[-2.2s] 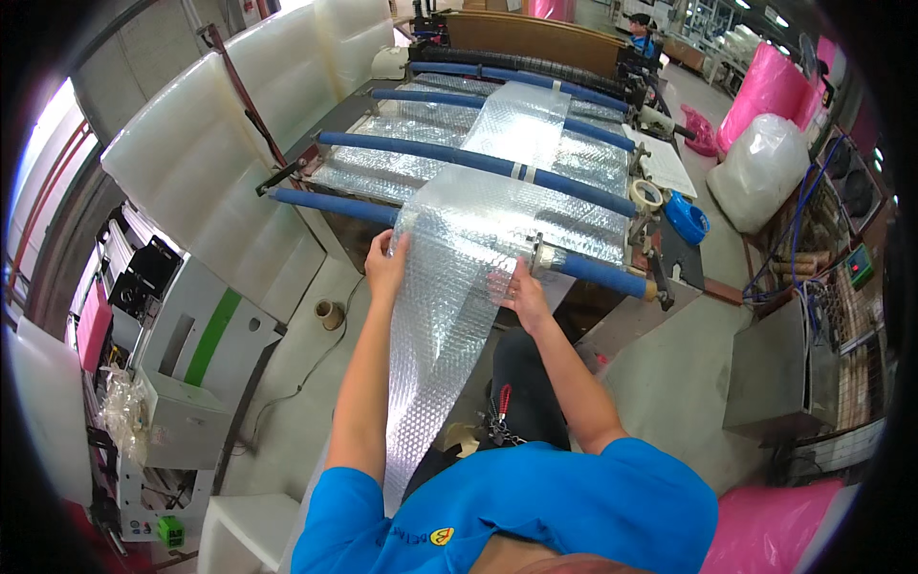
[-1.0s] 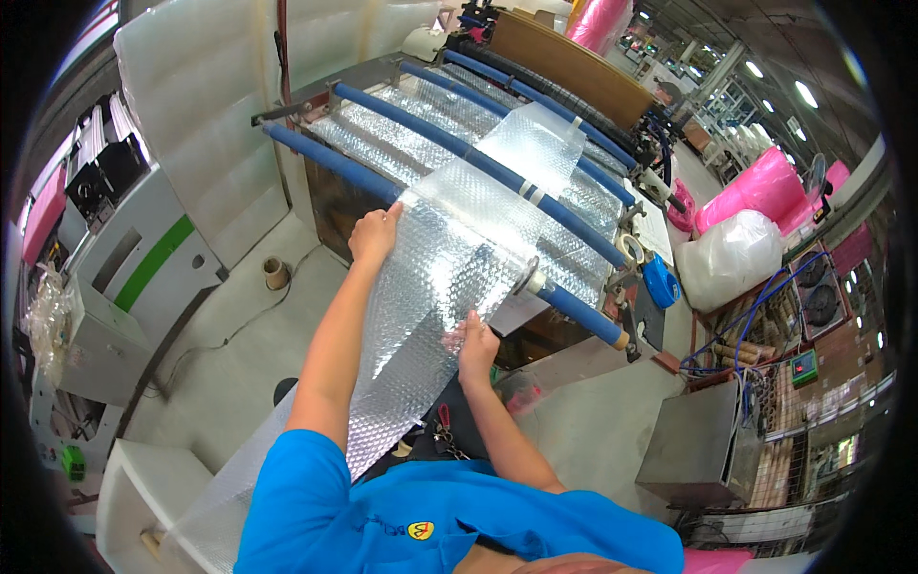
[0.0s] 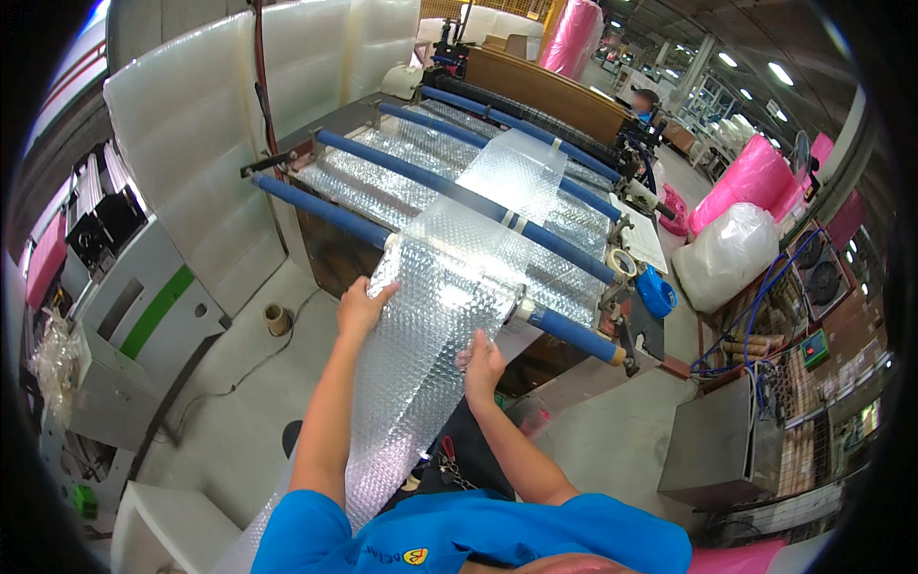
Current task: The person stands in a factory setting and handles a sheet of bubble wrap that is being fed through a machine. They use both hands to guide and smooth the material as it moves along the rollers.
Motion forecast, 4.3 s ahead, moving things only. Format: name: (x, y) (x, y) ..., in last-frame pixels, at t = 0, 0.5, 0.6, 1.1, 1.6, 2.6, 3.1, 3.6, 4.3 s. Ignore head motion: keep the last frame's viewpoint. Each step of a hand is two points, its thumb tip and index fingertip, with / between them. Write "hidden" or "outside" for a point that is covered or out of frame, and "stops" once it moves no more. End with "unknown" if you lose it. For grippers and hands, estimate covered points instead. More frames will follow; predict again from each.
long clear bubble wrap sheet: (438, 304) (416, 320) (415, 317) (437, 316) (436, 315) (434, 310) (422, 329) (418, 338) (439, 321)
left hand: (396, 287)/(373, 291) (356, 267)/(349, 283) (354, 272)/(348, 290) (384, 307)/(373, 310) (385, 300)/(377, 301) (405, 243)/(387, 254) (367, 347)/(343, 345) (368, 363)/(349, 354) (403, 310)/(389, 300)
right hand: (481, 333)/(473, 346) (478, 343)/(467, 365) (476, 346)/(465, 366) (464, 356)/(461, 360) (467, 350)/(467, 353) (490, 317)/(479, 332) (450, 372)/(448, 386) (456, 384)/(452, 403) (449, 381)/(447, 398)

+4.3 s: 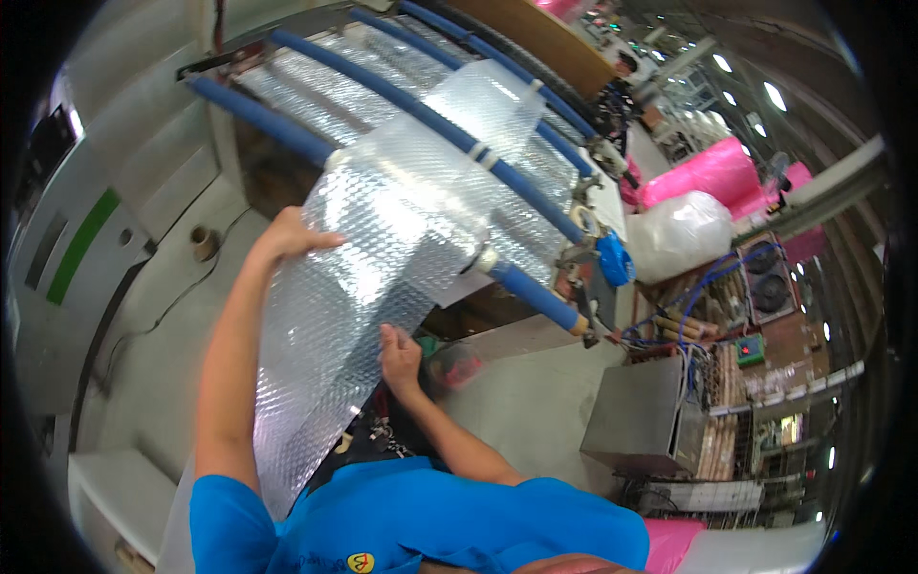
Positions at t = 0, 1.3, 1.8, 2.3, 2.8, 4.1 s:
long clear bubble wrap sheet: (380, 258) (377, 245) (365, 260) (370, 268) (378, 253) (391, 222)
left hand: (340, 242)/(324, 229) (332, 222)/(314, 230) (292, 280)/(276, 270) (305, 265)/(292, 267) (313, 279)/(287, 279) (340, 222)/(320, 218)
right hand: (385, 328)/(382, 347) (426, 267)/(418, 281) (387, 328)/(383, 349) (396, 310)/(392, 326) (390, 315)/(389, 318) (416, 266)/(411, 275)

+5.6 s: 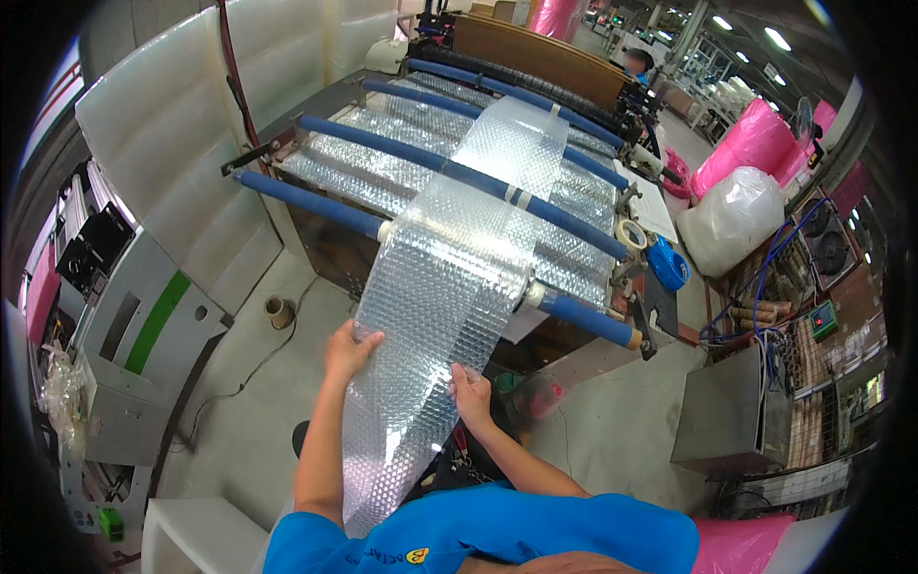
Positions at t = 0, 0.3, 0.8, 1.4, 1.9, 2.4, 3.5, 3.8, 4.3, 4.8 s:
long clear bubble wrap sheet: (433, 309) (440, 301) (441, 293) (440, 297) (429, 312) (422, 325) (437, 319) stops
left hand: (380, 338)/(363, 329) (394, 326)/(372, 319) (392, 329)/(370, 325) (404, 292)/(380, 289) (396, 331)/(373, 327) (359, 328)/(342, 325) (403, 334)/(382, 321) (403, 337)/(387, 324) (408, 321)/(387, 306) (399, 336)/(369, 318)
right hand: (454, 365)/(450, 380) (453, 367)/(453, 380) (450, 371)/(450, 378) (468, 331)/(471, 348) (453, 354)/(454, 365) (450, 384)/(449, 400) (454, 361)/(455, 364) (454, 365)/(455, 368) (465, 350)/(463, 358) (461, 357)/(459, 359)

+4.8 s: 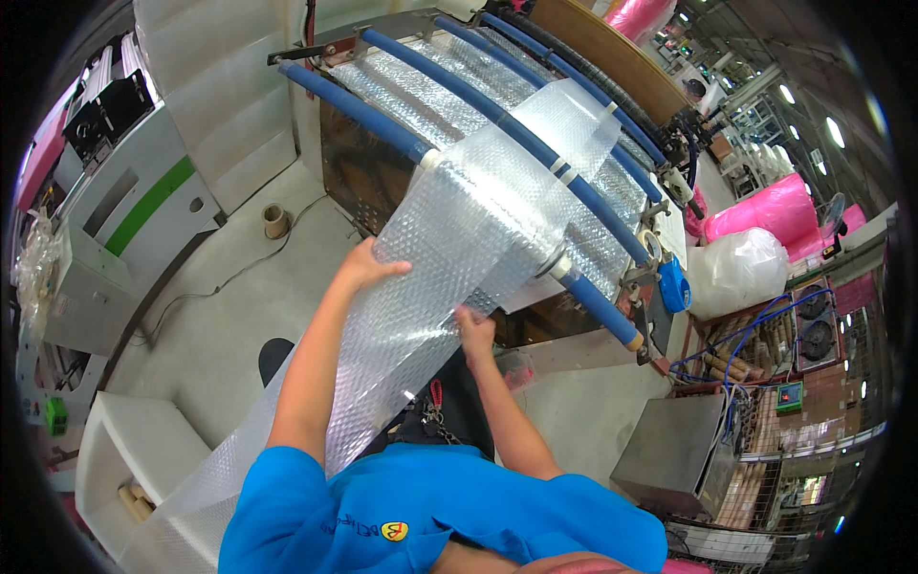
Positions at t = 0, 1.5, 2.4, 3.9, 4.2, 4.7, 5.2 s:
left hand: (407, 270)/(378, 245) (390, 287)/(371, 269) (396, 284)/(375, 269) (382, 265)/(364, 268) (387, 262)/(369, 257) stops
right hand: (459, 309)/(455, 312) (441, 323)/(437, 330) (446, 321)/(443, 329) (441, 326)/(436, 338) (445, 320)/(441, 330) stops

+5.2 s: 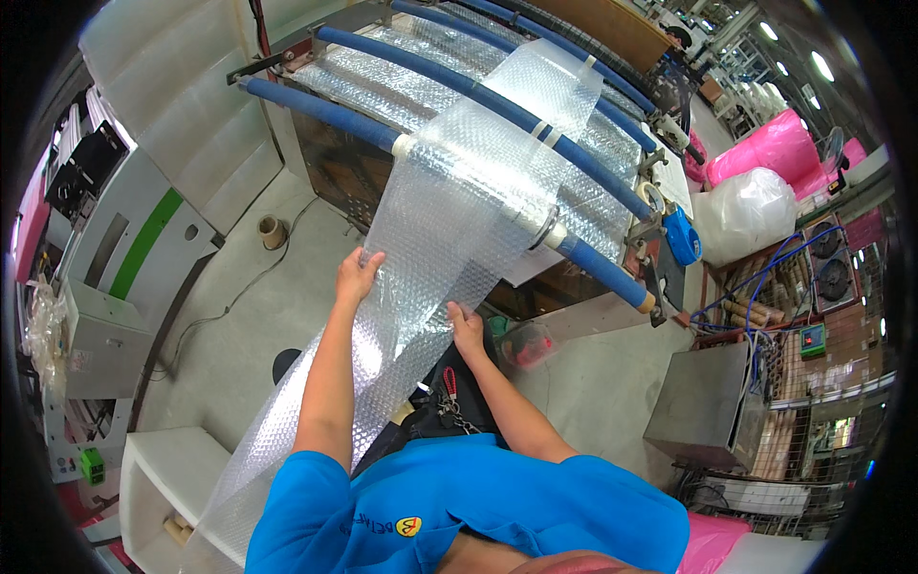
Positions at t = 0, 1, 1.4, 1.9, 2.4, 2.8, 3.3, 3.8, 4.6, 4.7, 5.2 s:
left hand: (382, 256)/(368, 258) (384, 277)/(361, 259) (355, 281)/(346, 279) (374, 268)/(365, 266) (381, 268)/(373, 262) (380, 266)/(373, 262) (392, 242)/(382, 241) (413, 216)/(385, 203) (382, 253)/(372, 250) stops
right hand: (451, 305)/(449, 316) (446, 311)/(445, 323) (438, 339)/(434, 355) (447, 313)/(442, 325) (452, 308)/(447, 321) (450, 310)/(446, 321) (467, 287)/(462, 301) (477, 267)/(470, 277) (453, 307)/(446, 319) stops

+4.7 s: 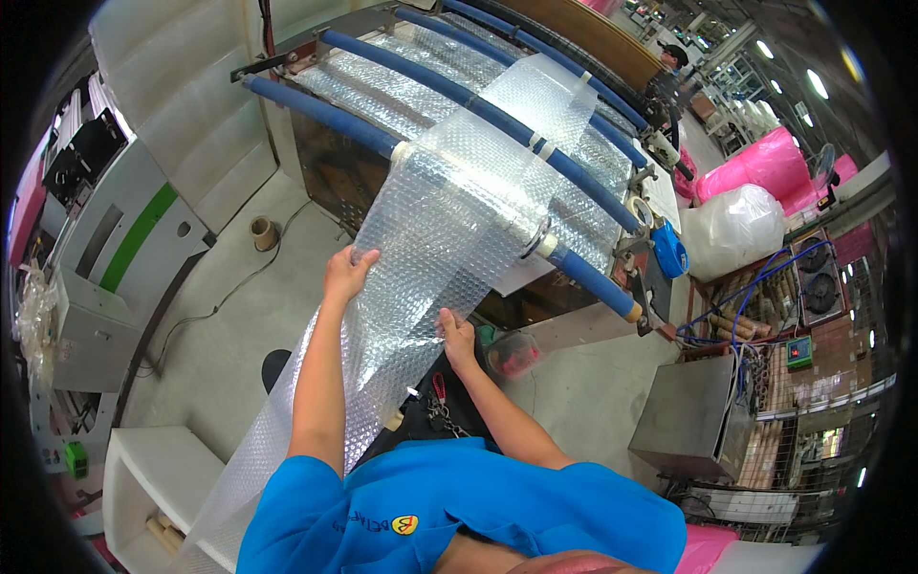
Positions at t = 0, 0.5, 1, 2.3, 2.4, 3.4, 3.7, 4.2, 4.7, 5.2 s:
long clear bubble wrap sheet: (426, 265) (423, 265) (423, 267) (411, 274) (408, 276) (420, 265) (419, 264) (421, 264) (432, 253) (417, 269)
left hand: (376, 254)/(365, 251) (377, 257)/(365, 257) (381, 263)/(367, 258) (352, 255)/(339, 258) (348, 252)/(337, 257) (371, 248)/(367, 256) (371, 248)/(368, 256) (372, 251)/(366, 259) (401, 199)/(386, 206) (371, 255)/(351, 249)
right hand: (443, 311)/(436, 323) (442, 312)/(435, 323) (442, 312)/(435, 323) (437, 333)/(430, 351) (438, 335)/(430, 354) (446, 309)/(440, 320) (446, 309)/(440, 321) (444, 311)/(439, 324) (482, 262)/(473, 274) (435, 320)/(432, 331)

